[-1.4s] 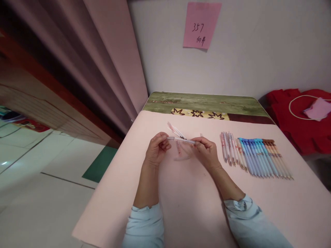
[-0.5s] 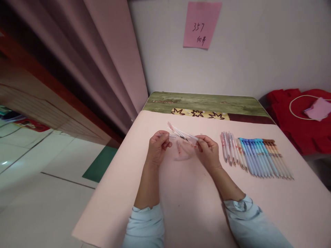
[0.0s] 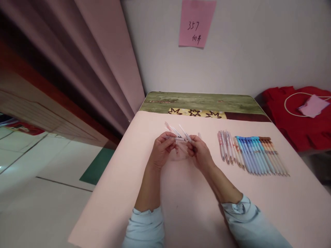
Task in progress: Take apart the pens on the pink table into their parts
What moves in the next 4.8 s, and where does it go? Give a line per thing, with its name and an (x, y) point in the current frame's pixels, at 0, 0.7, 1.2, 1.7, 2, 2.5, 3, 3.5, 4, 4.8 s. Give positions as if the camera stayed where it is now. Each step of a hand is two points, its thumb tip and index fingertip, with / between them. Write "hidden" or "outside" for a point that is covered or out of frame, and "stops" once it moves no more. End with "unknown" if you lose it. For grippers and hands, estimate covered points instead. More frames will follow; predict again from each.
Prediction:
white translucent pen: (181, 139) (181, 140) (182, 140) (182, 138) (187, 141) (160, 132) (173, 137) (179, 137) (176, 136) (176, 136)
left hand: (175, 139)/(175, 137) (179, 141)/(179, 139) (176, 139)/(177, 137) (177, 138)/(177, 134) (181, 143)/(180, 141) (163, 132)/(164, 133) (170, 133)/(169, 133) (179, 136)/(177, 136) (175, 134)/(172, 135) (176, 135)/(174, 135)
right hand: (190, 141)/(189, 141) (188, 141)/(188, 143) (190, 139)/(190, 144) (192, 138)/(192, 143) (195, 137)/(194, 142) (191, 141)/(189, 143) (184, 147)/(183, 145) (186, 143)/(189, 143) (183, 145)/(185, 141) (188, 141)/(186, 146)

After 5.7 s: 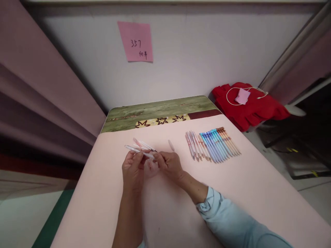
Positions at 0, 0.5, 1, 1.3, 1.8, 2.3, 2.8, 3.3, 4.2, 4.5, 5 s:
white translucent pen: (142, 153) (159, 175) (189, 181) (206, 157) (199, 145) (195, 147) stops
pink and white pen barrel: hidden (161, 155) (161, 155) (161, 155) (161, 155) (161, 155) (161, 155) hidden hidden hidden (156, 174)
pale pink pen barrel: (138, 143) (138, 143) (138, 143) (138, 143) (138, 143) (138, 143) (138, 143) (138, 143) (138, 143) (141, 151) (149, 165)
white refill with dark tip: hidden (148, 149) (148, 149) (148, 149) (148, 149) (148, 149) (148, 149) (148, 149) hidden hidden (153, 166)
left hand: (143, 152)/(142, 151) (164, 180)/(162, 177) (204, 189)/(195, 186) (189, 199)/(182, 192) (149, 201)/(147, 196) (147, 202)/(147, 199) (147, 204)/(148, 201) (146, 206)/(148, 202) (137, 192)/(138, 185) (137, 145)/(137, 140) (149, 170)/(151, 162)
right hand: (153, 156)/(154, 160) (172, 187)/(173, 198) (203, 203)/(206, 205) (213, 164)/(217, 168) (204, 146)/(205, 150) (199, 165)/(199, 167) (172, 165)/(171, 166) (167, 159)/(167, 160) (145, 151)/(151, 147) (145, 152)/(149, 150) (158, 167)/(161, 166)

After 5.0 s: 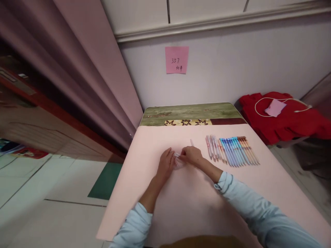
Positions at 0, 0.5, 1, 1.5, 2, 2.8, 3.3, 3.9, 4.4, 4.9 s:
pink and white pen barrel: (182, 158) (199, 174) (199, 174) (199, 174) (199, 174) (199, 174) (199, 174) (195, 169) (205, 163) (203, 160)
translucent pen grip section: (192, 143) (193, 143) (179, 161) (174, 162) (187, 167) (194, 177) (187, 186) (179, 184) (193, 193) (196, 196)
white ink refill: hidden (181, 162) (191, 158) (204, 163) (212, 159) (209, 163) (183, 173) (173, 172) (192, 175) (197, 176)
pale pink pen barrel: (174, 154) hidden hidden hidden (172, 172) stops
white refill with dark tip: (178, 154) (186, 164) stops
left hand: (174, 157)/(175, 151) (168, 160)/(170, 155) (177, 168)/(177, 164) (175, 162)/(174, 163) (193, 174)/(192, 170) (200, 182)/(199, 178) (190, 183)/(189, 182) (182, 183)/(178, 179) (199, 192)/(196, 185) (203, 195)/(199, 189)
right hand: (181, 156)/(183, 156) (195, 143)/(199, 143) (183, 165)/(187, 165) (204, 162)/(198, 172) (215, 158)/(209, 156) (210, 161)/(207, 165) (202, 170)/(198, 170) (200, 170)/(200, 171) (203, 165)/(203, 167) (202, 164)/(201, 161)

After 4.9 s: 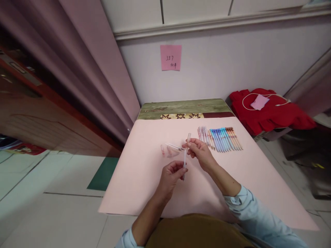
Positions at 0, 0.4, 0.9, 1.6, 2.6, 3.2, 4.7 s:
pink and white pen barrel: (188, 140) (188, 141) (184, 144) (184, 144) (179, 147) (172, 162) (171, 163)
left hand: (188, 168)/(186, 166) (188, 168)/(186, 164) (183, 161)/(183, 159) (186, 161)/(187, 157) (183, 158)/(182, 154) (177, 164)/(175, 163) (174, 161)/(176, 164)
right hand: (188, 144)/(188, 143) (187, 145)/(187, 144) (184, 150)/(180, 151) (182, 152)/(184, 154) (182, 151)/(183, 153) (179, 170)/(183, 170) (177, 171)/(179, 172)

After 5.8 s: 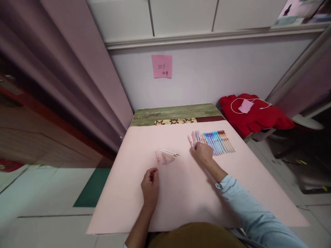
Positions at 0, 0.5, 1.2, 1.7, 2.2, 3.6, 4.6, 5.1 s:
pale pink pen barrel: (158, 158) (158, 158) (157, 159) (155, 165) (151, 170) (152, 181) (167, 169) (167, 172)
white ink refill: (169, 154) (168, 155) (173, 151) (178, 162) (167, 177) (176, 178) (181, 168) (181, 170)
pink pen grip section: (169, 162) (169, 162) (169, 162) (169, 162) (169, 162) (183, 165) (188, 157) (191, 157)
left hand: (158, 172)/(157, 170) (157, 164)/(155, 163) (159, 161)/(160, 163) (161, 168)/(159, 167) (156, 171)/(155, 172) (160, 180)/(157, 183) (169, 169)/(170, 169) (170, 173)/(170, 173)
right hand: (194, 147)/(197, 149) (179, 153)/(178, 153) (178, 158)/(178, 160) (183, 168)/(183, 168) (179, 176)/(178, 175) (187, 167)/(186, 163) (190, 158)/(189, 155) (194, 156)/(193, 155)

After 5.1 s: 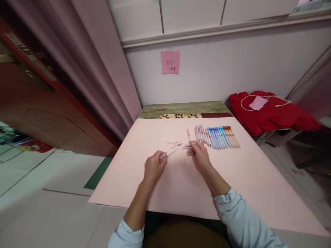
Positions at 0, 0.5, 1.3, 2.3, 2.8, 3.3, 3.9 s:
pale pink pen barrel: (163, 156) (168, 157) (168, 142) (168, 145) stops
pink pen grip section: (188, 145) (188, 146) (181, 148) (180, 150) stops
left hand: (166, 157)/(166, 158) (169, 158)/(169, 158) (168, 143)/(171, 145) (171, 144)/(173, 141) stops
right hand: (191, 143)/(191, 144) (190, 143)/(189, 145) (181, 151)/(182, 150) stops

